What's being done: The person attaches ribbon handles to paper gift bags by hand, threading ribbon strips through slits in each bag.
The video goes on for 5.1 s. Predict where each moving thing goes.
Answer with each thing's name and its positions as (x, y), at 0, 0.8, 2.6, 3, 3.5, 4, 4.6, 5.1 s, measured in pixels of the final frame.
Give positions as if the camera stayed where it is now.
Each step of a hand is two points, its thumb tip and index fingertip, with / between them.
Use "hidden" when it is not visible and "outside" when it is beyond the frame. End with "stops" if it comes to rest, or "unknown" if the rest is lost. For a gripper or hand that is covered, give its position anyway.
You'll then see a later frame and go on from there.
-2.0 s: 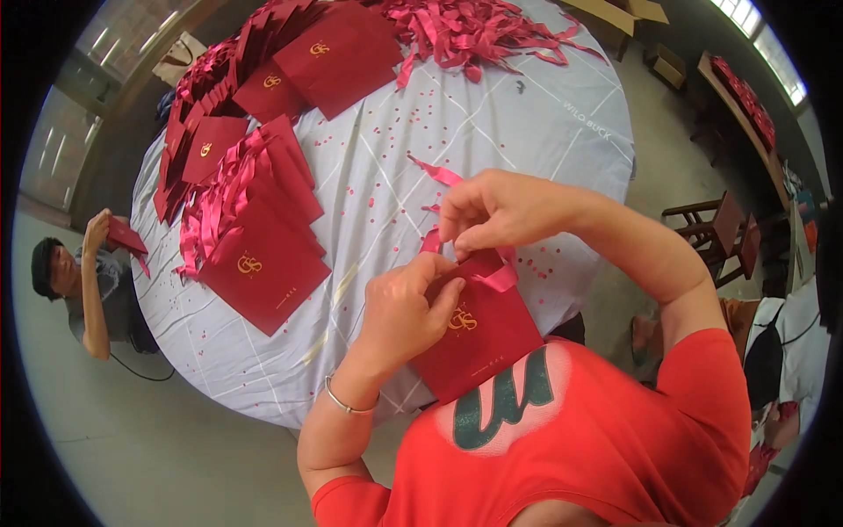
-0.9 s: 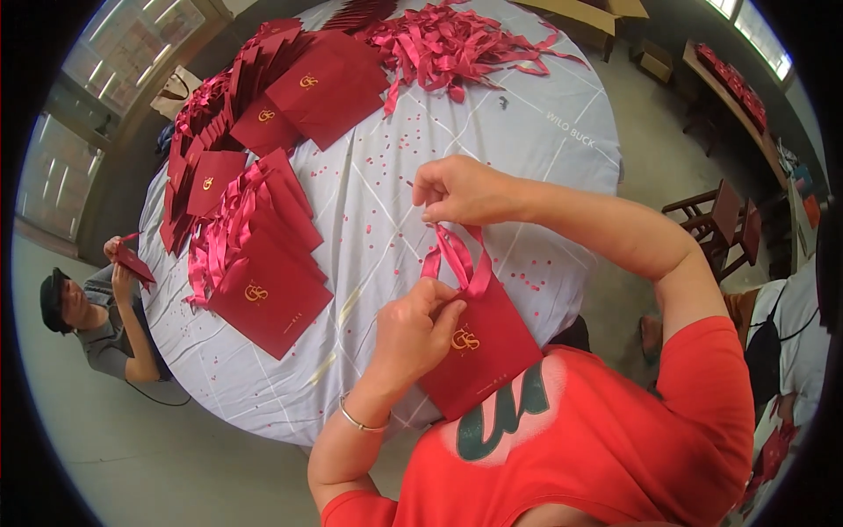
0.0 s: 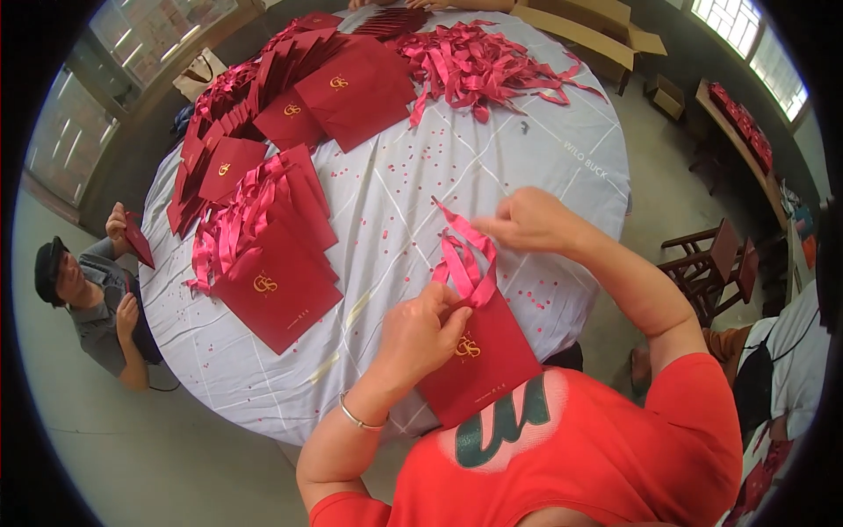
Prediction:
pink satin ribbon: (479, 261) (515, 240) (446, 311) (447, 322) (457, 310) (469, 302) (464, 309) (459, 319)
left hand: (466, 309)/(451, 306) (443, 310)/(446, 294) (422, 320)/(431, 319) (422, 320)/(431, 321) (436, 317)/(445, 321) (446, 317)/(454, 323) (442, 315)/(450, 322) (435, 317)/(451, 322)
right hand: (487, 234)/(514, 233) (537, 254)/(527, 199) (458, 318)/(450, 314) (451, 323)/(445, 316) (463, 311)/(464, 302) (476, 301)/(478, 296) (473, 307)/(471, 301) (468, 320)/(467, 315)

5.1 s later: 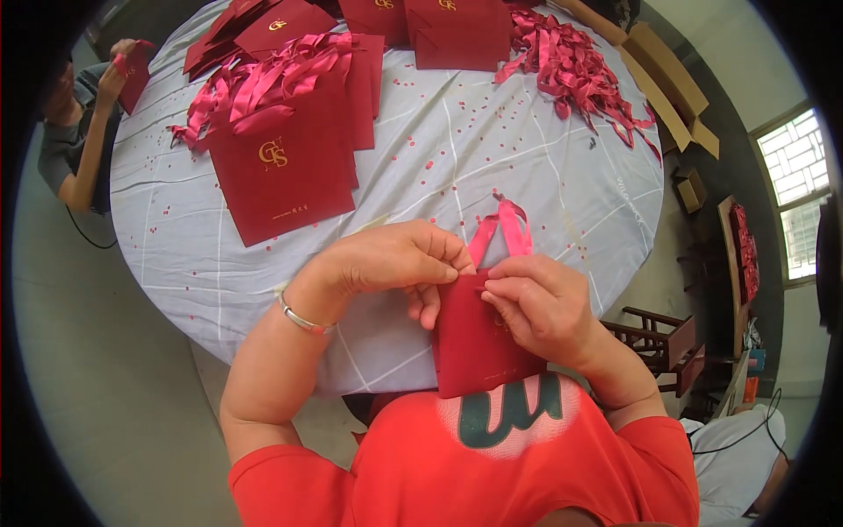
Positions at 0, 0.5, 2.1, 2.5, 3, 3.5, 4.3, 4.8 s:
pink satin ribbon: (485, 289) (483, 302) (504, 284) (501, 293) (503, 289) (490, 290) (519, 311) (501, 322)
left hand: (454, 276)/(466, 288) (454, 279)/(468, 291) (470, 291)/(483, 288) (469, 300)/(486, 297) (469, 293)/(482, 290) (470, 295)/(479, 288) (469, 298)/(480, 292) (463, 311)/(453, 288)
right hand: (491, 294)/(499, 289) (490, 316)/(491, 305) (510, 285)/(515, 277) (504, 294)/(509, 286) (511, 293)/(514, 285) (503, 301)/(499, 291) (487, 280)/(499, 274) (473, 290)/(453, 280)

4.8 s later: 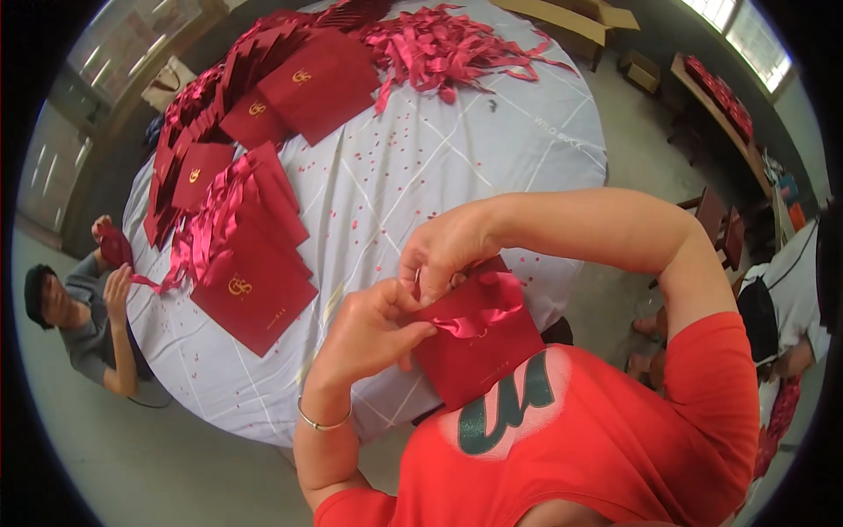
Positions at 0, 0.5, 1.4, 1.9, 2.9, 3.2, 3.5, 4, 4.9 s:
red paper gift bag with gold logo: (477, 337) (489, 336) (482, 329) (471, 338) (447, 352) (463, 340) stops
pink satin ribbon: (474, 320) (479, 323) (464, 295) (461, 307) (438, 318) (450, 311) (441, 305) (425, 305) (444, 306)
left hand: (431, 329)/(412, 316) (420, 329)/(402, 318) (423, 313)/(409, 300) (432, 283)/(445, 291) (384, 263)/(395, 257) (434, 338)/(424, 279) (428, 332)/(422, 275) (428, 331)/(425, 282) (433, 332)/(433, 287)
right hand: (431, 308)/(417, 306) (422, 306)/(401, 289) (457, 219)/(462, 216) (464, 264)/(474, 284) (454, 268)/(453, 272) (465, 241)/(466, 267) (479, 276)/(480, 256) (452, 311)/(447, 298) (463, 257)/(473, 250)

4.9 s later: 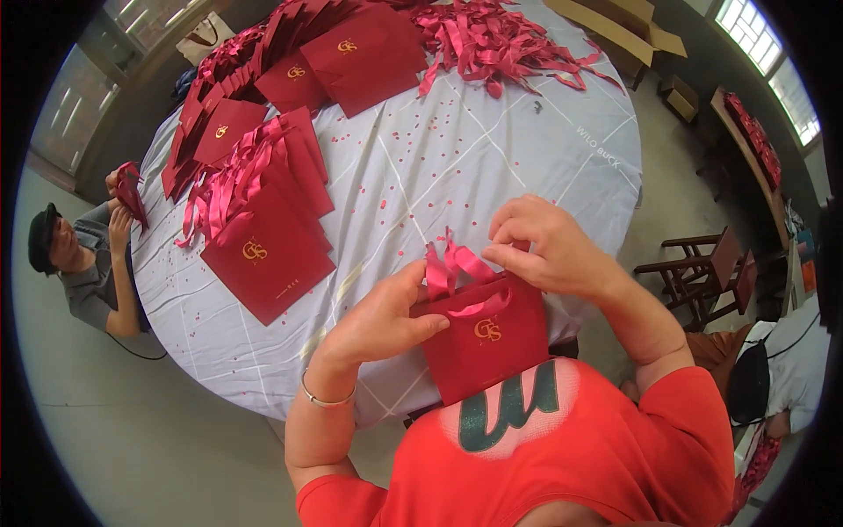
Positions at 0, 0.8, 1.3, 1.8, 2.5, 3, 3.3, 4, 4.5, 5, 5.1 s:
red paper gift bag with gold logo: (486, 337) (491, 327) (448, 296) (258, 267) (266, 278) stops
pink satin ribbon: (477, 306) (475, 286) (409, 245) (230, 228) (237, 247) stops
red paper gift bag with gold logo: (361, 59) (361, 59) (361, 59) (361, 59) (361, 59) (359, 64) (373, 85) (408, 198) (364, 197) (459, 291) (454, 295)
spare red paper gift bags with gold logo: hidden hidden hidden hidden hidden hidden (388, 95) (437, 203) (471, 164) (464, 168) (464, 168)
left hand: (450, 327)/(457, 281) (445, 319)/(447, 286) (392, 268)/(392, 222) (149, 284)/(153, 278) (243, 227)/(201, 218) (314, 222)/(310, 199) (341, 229)/(337, 209) (344, 211)/(337, 205) (300, 224)/(292, 206) (409, 268)/(402, 224) (409, 270)/(403, 231)
right hand: (493, 256)/(503, 251) (490, 223)/(496, 232) (465, 228)/(460, 226) (271, 224)/(283, 207) (418, 99)/(431, 91) (382, 91)/(410, 73) (405, 80)/(413, 82) (491, 180)/(485, 178) (507, 143)/(519, 125) (430, 102)/(424, 97) (421, 100)/(422, 97)

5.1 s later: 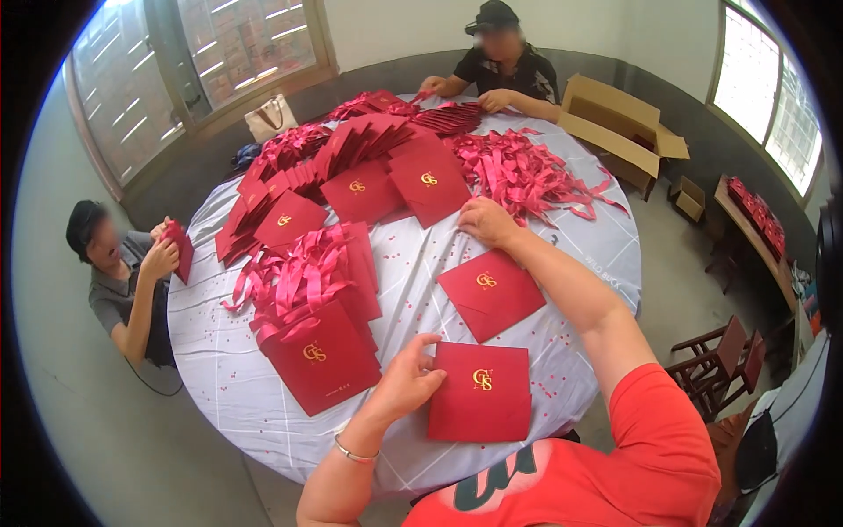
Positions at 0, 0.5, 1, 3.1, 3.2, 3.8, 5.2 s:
red paper gift bag with gold logo: (479, 393) (476, 406) (486, 395) (465, 409) (465, 408) (465, 413) (493, 423)
pink satin ribbon: (468, 211) (487, 301) (482, 341) (498, 340) (498, 340) (488, 346) (523, 389)
left hand: (441, 373)/(438, 341) (446, 376)/(435, 361) (440, 375)/(431, 366) (460, 387)/(466, 384) (461, 387)/(466, 384) (460, 390)/(465, 384) (468, 399)/(466, 391)
right hand: (461, 229)/(462, 226) (498, 356)/(497, 350) (511, 348)/(515, 342) (491, 388)/(492, 381) (491, 388)/(492, 381) (482, 387)/(485, 381) (481, 384)/(473, 384)

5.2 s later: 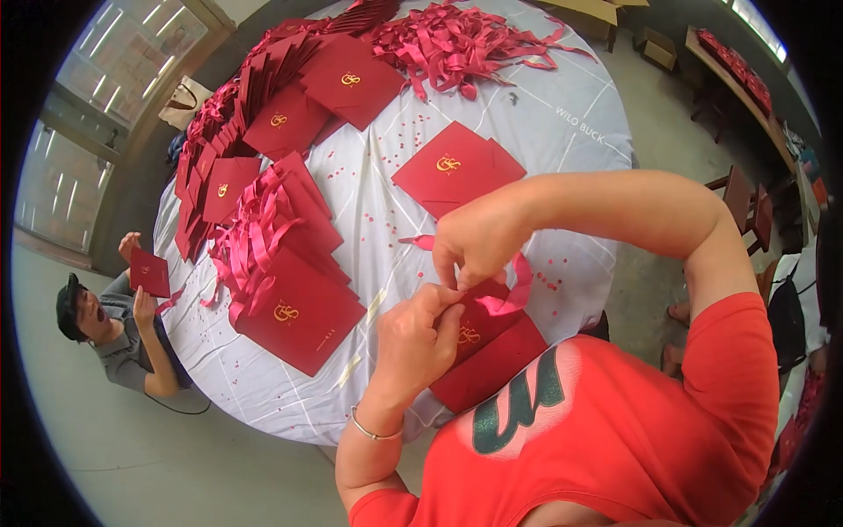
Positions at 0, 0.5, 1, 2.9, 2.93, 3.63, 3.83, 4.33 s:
pink satin ribbon: (520, 279) (505, 263) (467, 272) (457, 265) (455, 262) (450, 264) stops
left hand: (459, 308)/(453, 300) (460, 305)/(453, 298) (463, 305)/(453, 299) (439, 309)/(441, 294) stops
right hand: (468, 287)/(461, 288) (431, 232)/(425, 221) (435, 216)/(433, 212) (478, 291)/(476, 285) (479, 290)/(478, 283) (472, 302)/(465, 294) (469, 311)/(465, 303) (459, 315)/(461, 311)

